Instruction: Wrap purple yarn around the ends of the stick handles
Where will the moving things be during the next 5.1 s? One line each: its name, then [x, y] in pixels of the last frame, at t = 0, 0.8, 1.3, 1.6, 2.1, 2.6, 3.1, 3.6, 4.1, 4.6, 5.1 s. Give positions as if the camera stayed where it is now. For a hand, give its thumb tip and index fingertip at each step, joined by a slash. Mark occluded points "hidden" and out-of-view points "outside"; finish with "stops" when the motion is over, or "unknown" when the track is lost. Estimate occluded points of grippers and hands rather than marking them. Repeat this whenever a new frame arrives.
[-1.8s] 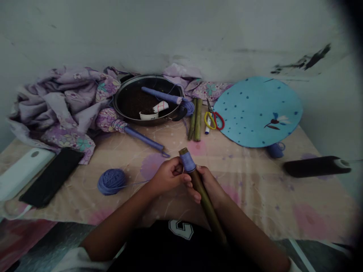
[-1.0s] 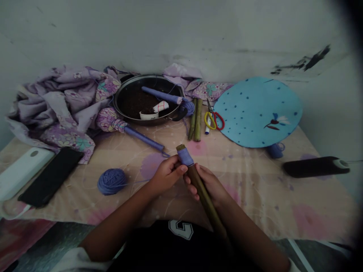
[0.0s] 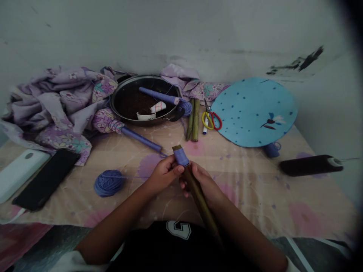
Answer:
left hand: [186, 168]/[186, 165] [185, 169]/[182, 166] [185, 170]/[181, 165] [184, 171]/[183, 165] [185, 170]/[183, 166] [183, 169]/[180, 164] [183, 167]/[178, 164] [184, 169]/[180, 165] [182, 168]/[181, 164] [182, 165]/[182, 160] [183, 170]/[186, 161]
right hand: [192, 166]/[183, 171] [190, 166]/[186, 172] [189, 170]/[184, 170] [189, 165]/[182, 176] [190, 167]/[183, 175] [189, 170]/[186, 168] [189, 169]/[183, 163] [189, 170]/[184, 164] [190, 167]/[182, 166] [190, 165]/[187, 160] [190, 170]/[187, 159]

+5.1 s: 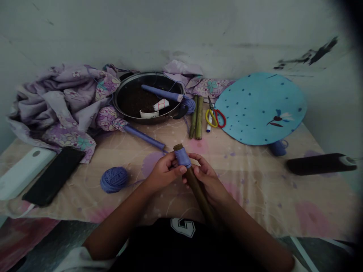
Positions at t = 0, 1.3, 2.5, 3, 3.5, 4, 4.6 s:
left hand: [187, 168]/[189, 160] [186, 170]/[188, 161] [181, 164]/[178, 147] [186, 166]/[183, 148] [184, 162]/[184, 156] [185, 167]/[188, 161] [185, 169]/[185, 162]
right hand: [194, 168]/[191, 157] [194, 167]/[189, 160] [190, 168]/[187, 169] [196, 168]/[193, 164] [195, 172]/[192, 165] [195, 168]/[187, 173] [194, 171]/[190, 166]

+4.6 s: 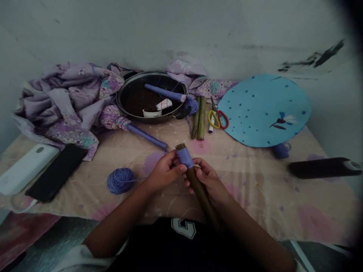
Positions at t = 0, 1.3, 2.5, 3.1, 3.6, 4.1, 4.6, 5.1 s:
right hand: [196, 171]/[192, 166] [199, 165]/[188, 167] [198, 168]/[188, 176] [197, 167]/[189, 173] [199, 171]/[190, 169] [198, 168]/[189, 172] [195, 175]/[192, 167] [196, 174]/[191, 168]

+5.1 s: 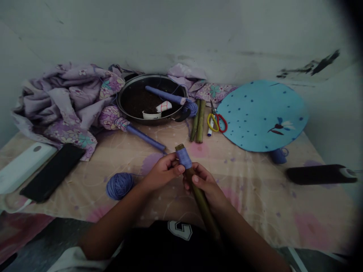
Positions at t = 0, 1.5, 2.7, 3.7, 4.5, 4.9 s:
left hand: [186, 169]/[188, 163] [186, 162]/[183, 165] [185, 170]/[187, 168] [180, 159]/[175, 169] [184, 161]/[177, 166] [186, 164]/[184, 167]
right hand: [194, 177]/[190, 171] [192, 169]/[189, 170] [195, 171]/[186, 174] [189, 171]/[190, 170] [191, 170]/[192, 169] [199, 169]/[190, 172]

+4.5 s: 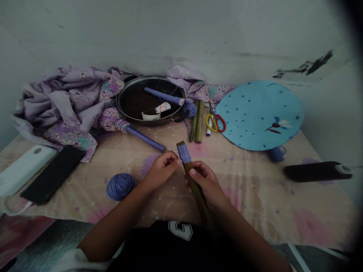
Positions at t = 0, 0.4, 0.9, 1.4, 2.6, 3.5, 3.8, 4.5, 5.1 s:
left hand: [183, 161]/[176, 166] [184, 164]/[183, 166] [185, 170]/[188, 168] [185, 168]/[185, 166] [183, 167]/[179, 167] [185, 163]/[184, 165] [186, 169]/[185, 168] unknown
right hand: [190, 170]/[191, 169] [198, 168]/[189, 171] [191, 169]/[183, 178] [192, 175]/[188, 172] [189, 172]/[185, 172] [191, 171]/[184, 172] [196, 171]/[185, 178] [195, 170]/[185, 179] [193, 168]/[185, 177]

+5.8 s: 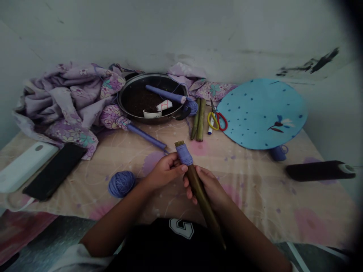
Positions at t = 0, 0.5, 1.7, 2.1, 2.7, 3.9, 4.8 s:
right hand: [194, 166]/[185, 176] [193, 164]/[190, 172] [193, 170]/[190, 175] [195, 166]/[188, 175] [196, 165]/[188, 175] [195, 164]/[189, 174] [195, 167]/[192, 169]

